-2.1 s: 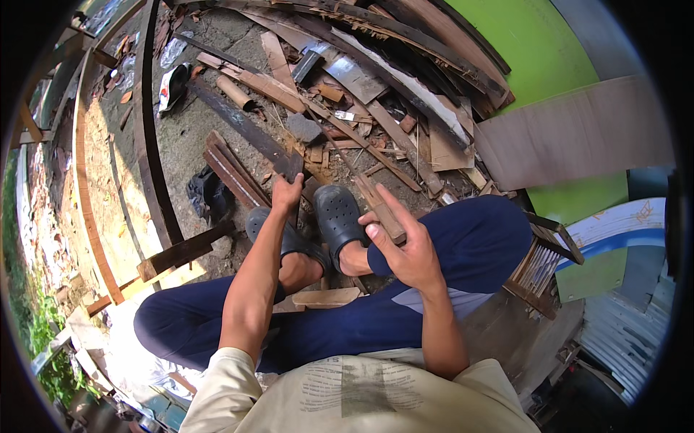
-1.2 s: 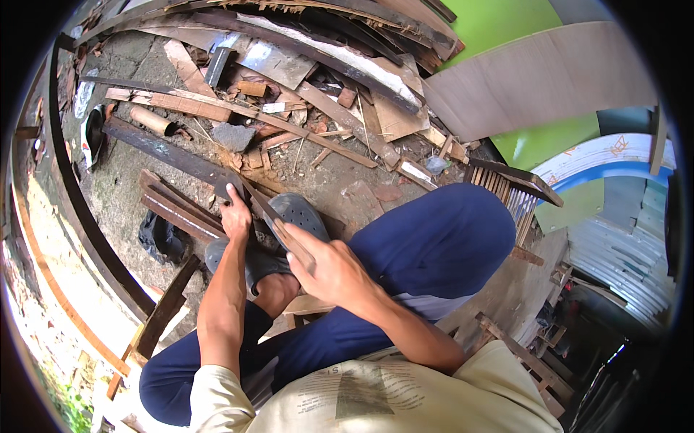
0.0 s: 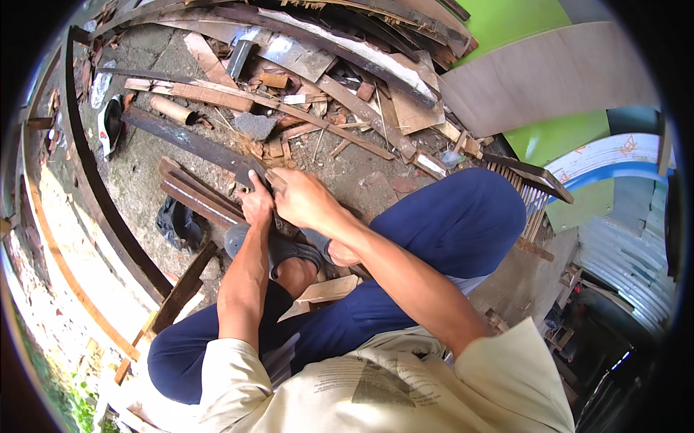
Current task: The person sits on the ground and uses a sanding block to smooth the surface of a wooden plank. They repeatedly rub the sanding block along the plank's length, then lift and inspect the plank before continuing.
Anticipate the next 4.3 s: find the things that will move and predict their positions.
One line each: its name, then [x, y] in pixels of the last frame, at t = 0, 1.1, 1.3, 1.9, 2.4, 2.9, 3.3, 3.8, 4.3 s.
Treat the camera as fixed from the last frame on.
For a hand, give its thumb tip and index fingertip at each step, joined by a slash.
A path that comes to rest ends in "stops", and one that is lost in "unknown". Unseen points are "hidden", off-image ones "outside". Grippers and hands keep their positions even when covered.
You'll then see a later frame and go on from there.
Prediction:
hand saw with wooden handle: [272, 179] [309, 216] [289, 195] [284, 188] [302, 216] [297, 201] [308, 222] [295, 190] [322, 225]
right hand: [284, 193]/[282, 170] [323, 239]/[311, 206] [304, 218]/[297, 190] [297, 214]/[293, 185] [322, 244]/[310, 210] [312, 225]/[303, 193] [322, 248]/[314, 212] [313, 220]/[307, 190] [335, 246]/[326, 212]

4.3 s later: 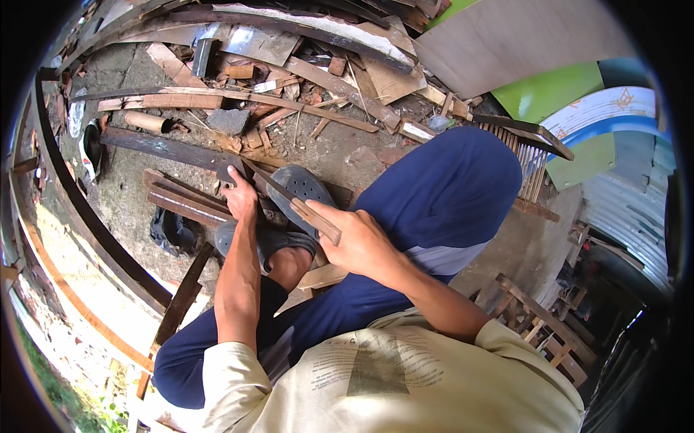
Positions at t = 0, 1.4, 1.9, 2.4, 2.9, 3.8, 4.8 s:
hand saw with wooden handle: [305, 212] [278, 188] [280, 202] [274, 180] [267, 173] [266, 176] [287, 198]
left hand: [230, 165]/[224, 189] [232, 161]/[218, 188] [229, 166]/[217, 191] [233, 160]/[219, 185] [241, 162]/[221, 187] [267, 174]/[228, 189] [266, 181]/[227, 187]
right hand: [322, 233]/[308, 198] [295, 210]/[284, 181] [298, 225]/[292, 202] [287, 199]/[280, 173] [278, 189]/[270, 170] [276, 193]/[273, 169] [299, 218]/[292, 190]

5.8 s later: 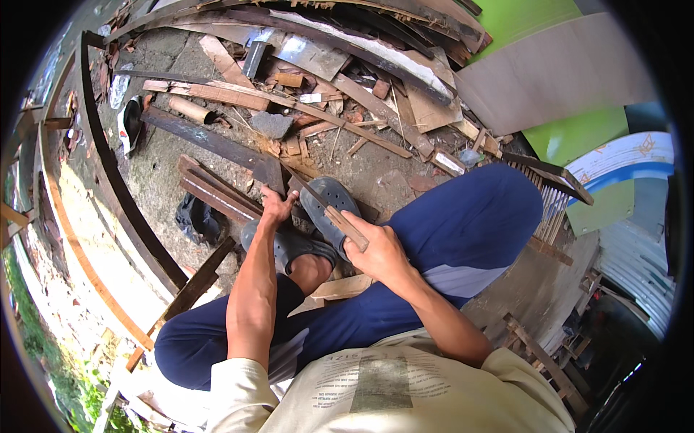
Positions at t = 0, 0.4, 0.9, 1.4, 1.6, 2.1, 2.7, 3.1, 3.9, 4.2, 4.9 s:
hand saw with wooden handle: [337, 219] [335, 206] [336, 216] [318, 186] [340, 224] [324, 206] [340, 229] [327, 201] [320, 206] [323, 207] [344, 223]
right hand: [346, 240]/[343, 209] [347, 227]/[343, 201] [348, 235]/[343, 209] [333, 212]/[329, 186] [344, 237]/[341, 208] [342, 230]/[340, 200] [349, 252]/[344, 221] [337, 223]/[335, 195] [333, 228]/[327, 200] [335, 226]/[332, 199] [359, 246]/[354, 216]

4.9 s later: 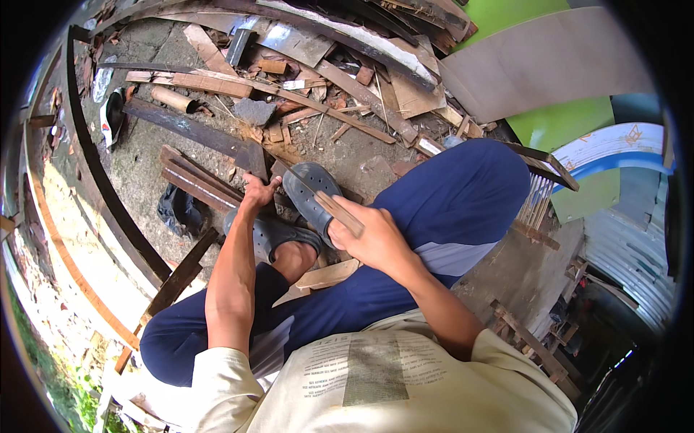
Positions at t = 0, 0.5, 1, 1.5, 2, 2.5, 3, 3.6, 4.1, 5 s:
hand saw with wooden handle: [329, 205] [427, 238] [438, 287] [404, 237] [380, 207] [374, 225] [333, 199] [291, 171] [299, 185] [282, 161]
left hand: [281, 178]/[247, 174] [273, 170]/[237, 157] [274, 176]/[244, 152] [278, 179]/[243, 155] [276, 184]/[235, 163] [284, 179]/[244, 158] [284, 181]/[245, 161] stops
right hand: [345, 228]/[338, 197] [426, 277]/[441, 231] [438, 322]/[452, 284] [408, 267]/[413, 226] [385, 237]/[385, 202] [384, 257]/[385, 220] [339, 223]/[340, 192] [298, 189]/[297, 164] [310, 206]/[303, 174] [297, 186]/[293, 166]

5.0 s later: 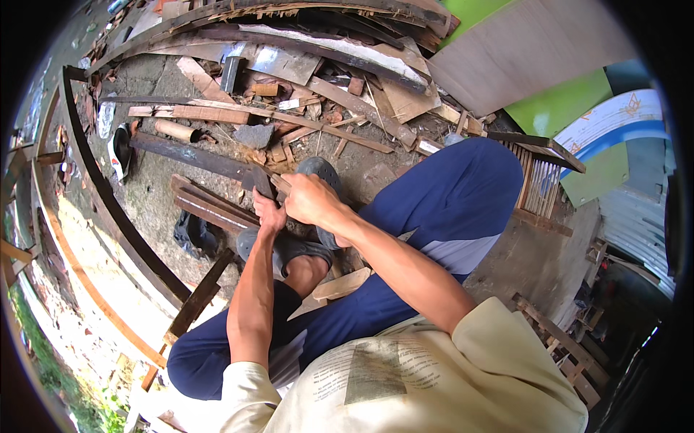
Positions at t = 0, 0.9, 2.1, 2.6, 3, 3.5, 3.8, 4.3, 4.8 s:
hand saw with wooden handle: [279, 183] [313, 210] [298, 194] [286, 187] [286, 189] [309, 205] [295, 185] [316, 201] [340, 219]
right hand: [295, 205]/[291, 186] [326, 228]/[314, 200] [309, 208]/[302, 183] [305, 207]/[299, 182] [305, 210]/[300, 186] [323, 225]/[317, 198] [313, 203]/[306, 179] [332, 220]/[323, 196] [354, 233]/[341, 209]

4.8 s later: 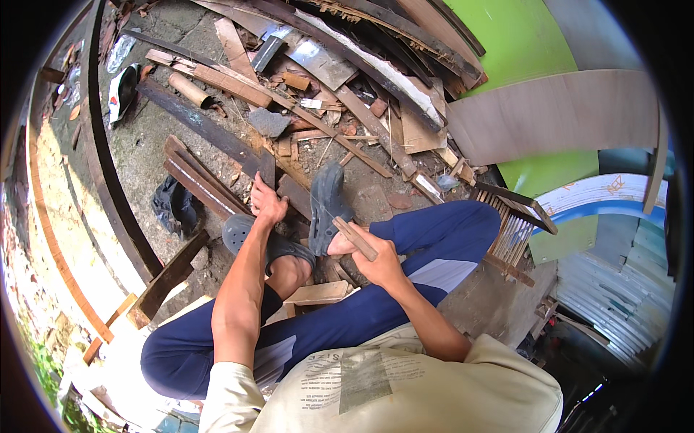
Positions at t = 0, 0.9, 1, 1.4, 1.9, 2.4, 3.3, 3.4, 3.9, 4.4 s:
hand saw with wooden handle: [346, 229] [312, 184] [311, 197] [312, 202] [335, 230] [315, 196] [315, 199] [342, 232] [316, 201] [306, 187]
right hand: [355, 246]/[350, 220] [324, 212]/[321, 187] [321, 217]/[319, 191] [321, 221]/[321, 196] [343, 247]/[340, 218] [329, 223]/[326, 197] [330, 220]/[324, 195] [346, 245]/[343, 218] [327, 220]/[323, 196] [316, 208]/[314, 185]

